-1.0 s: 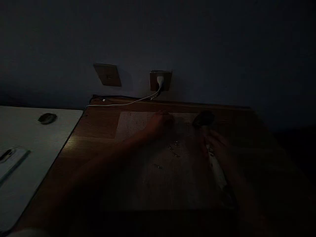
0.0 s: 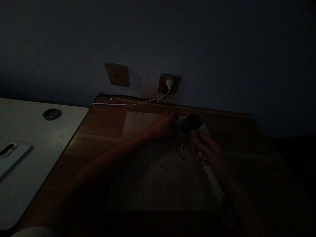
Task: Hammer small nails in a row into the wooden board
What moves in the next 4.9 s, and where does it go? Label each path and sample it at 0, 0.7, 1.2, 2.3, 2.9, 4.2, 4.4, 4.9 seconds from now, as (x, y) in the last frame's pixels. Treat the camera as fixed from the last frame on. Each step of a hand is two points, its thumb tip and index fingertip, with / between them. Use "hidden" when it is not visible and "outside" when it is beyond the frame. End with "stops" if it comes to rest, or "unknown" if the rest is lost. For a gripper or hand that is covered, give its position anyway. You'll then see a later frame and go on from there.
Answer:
hammer with black head and white handle: (203, 160) (213, 172) (215, 174) (193, 153) (191, 153) (212, 174) (211, 175) (204, 167)
left hand: (175, 126)/(178, 120) (173, 146)/(172, 150) (166, 124)/(170, 124) (169, 126)/(173, 117) (170, 126)/(173, 116) (165, 129)/(169, 131) (159, 124)/(164, 123) (160, 124)/(164, 124)
right hand: (190, 137)/(192, 144) (198, 149)/(197, 152) (198, 150)/(197, 155) (176, 130)/(179, 136) (174, 130)/(178, 135) (196, 149)/(196, 154) (195, 149)/(195, 152) (185, 140)/(191, 148)

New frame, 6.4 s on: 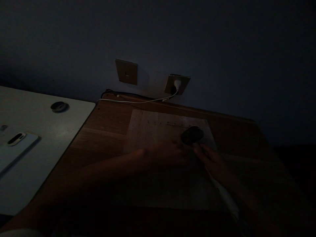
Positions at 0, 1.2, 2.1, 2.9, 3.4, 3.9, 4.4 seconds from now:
hammer with black head and white handle: (210, 174) (210, 174) (195, 159) (184, 154) (198, 163) (218, 185) (215, 186)
small metal nail: (186, 163) (186, 163) (186, 163) (186, 163) (186, 163) (170, 139) (158, 120)
left hand: (179, 157)/(181, 160) (159, 125)/(164, 124) (157, 124)/(165, 117) (159, 124)/(164, 115) (159, 125)/(165, 118) unknown
right hand: (192, 148)/(192, 151) (191, 149)/(195, 154) (177, 133)/(180, 140) (168, 129)/(172, 135) (180, 139)/(183, 145) (198, 157)/(195, 158) (196, 159)/(197, 164)

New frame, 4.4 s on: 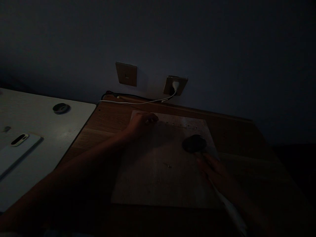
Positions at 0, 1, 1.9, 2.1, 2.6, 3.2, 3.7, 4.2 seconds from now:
hammer with black head and white handle: (213, 184) (180, 148) (193, 165) (201, 176) (202, 176) (200, 176) (190, 163) (175, 147)
small metal nail: (168, 165) (168, 165) hidden hidden (154, 123) (149, 121) stops
small metal nail: (157, 120) (155, 119) (151, 123) stops
left hand: (154, 123)/(158, 123) (152, 122)/(158, 115) (157, 147)/(158, 145) (172, 172)/(174, 172) (149, 127)/(154, 128) (145, 122)/(149, 122) (146, 122)/(149, 123) (146, 123)/(150, 115)
right hand: (195, 158)/(196, 163) (164, 126)/(167, 133) (174, 142)/(177, 149) (179, 150)/(181, 156) (180, 151)/(184, 159) (180, 151)/(183, 158) (170, 139)/(175, 147) (156, 125)/(159, 130)

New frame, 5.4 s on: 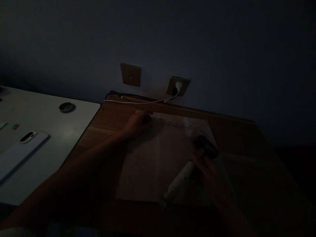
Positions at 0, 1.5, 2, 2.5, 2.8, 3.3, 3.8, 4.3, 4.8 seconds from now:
hammer with black head and white handle: (188, 170) (197, 181) stops
square wooden board: (173, 158) (254, 173) (224, 169) (162, 156) (160, 158) (169, 167) (173, 168) stops
left hand: (149, 124)/(152, 115) (220, 189)/(225, 179) (183, 179)/(189, 171) unknown
right hand: (192, 155)/(192, 152) (308, 196)/(307, 193) unknown

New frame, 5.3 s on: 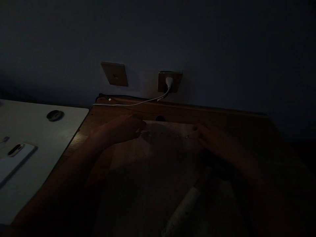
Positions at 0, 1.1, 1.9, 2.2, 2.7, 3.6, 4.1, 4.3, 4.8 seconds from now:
left hand: (139, 132)/(139, 134) (147, 131)/(149, 135) (149, 131)/(147, 134) (154, 131)/(153, 134) (156, 118)/(151, 124) (151, 132)/(152, 136) (157, 122)/(153, 129) (156, 121)/(156, 129) (162, 124)/(160, 129)
right hand: (199, 136)/(192, 133) (187, 135)/(184, 139) (183, 136)/(178, 138) (181, 136)/(174, 136) (183, 136)/(175, 136) (175, 137)/(164, 135) (176, 136)/(166, 135) (176, 133)/(169, 133) (176, 132)/(169, 133)

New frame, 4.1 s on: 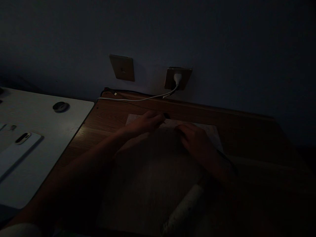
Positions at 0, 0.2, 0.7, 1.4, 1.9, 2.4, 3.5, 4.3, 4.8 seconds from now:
left hand: (162, 118)/(159, 125) (162, 117)/(161, 125) (168, 121)/(165, 126) (164, 133)/(166, 135) (169, 126)/(170, 130) unknown
right hand: (181, 133)/(171, 132) (181, 130)/(174, 130) (181, 130)/(174, 130) (180, 132)/(171, 132) (183, 127)/(177, 127) (178, 135)/(172, 133) (194, 127)/(189, 127) (225, 159)/(219, 151) unknown

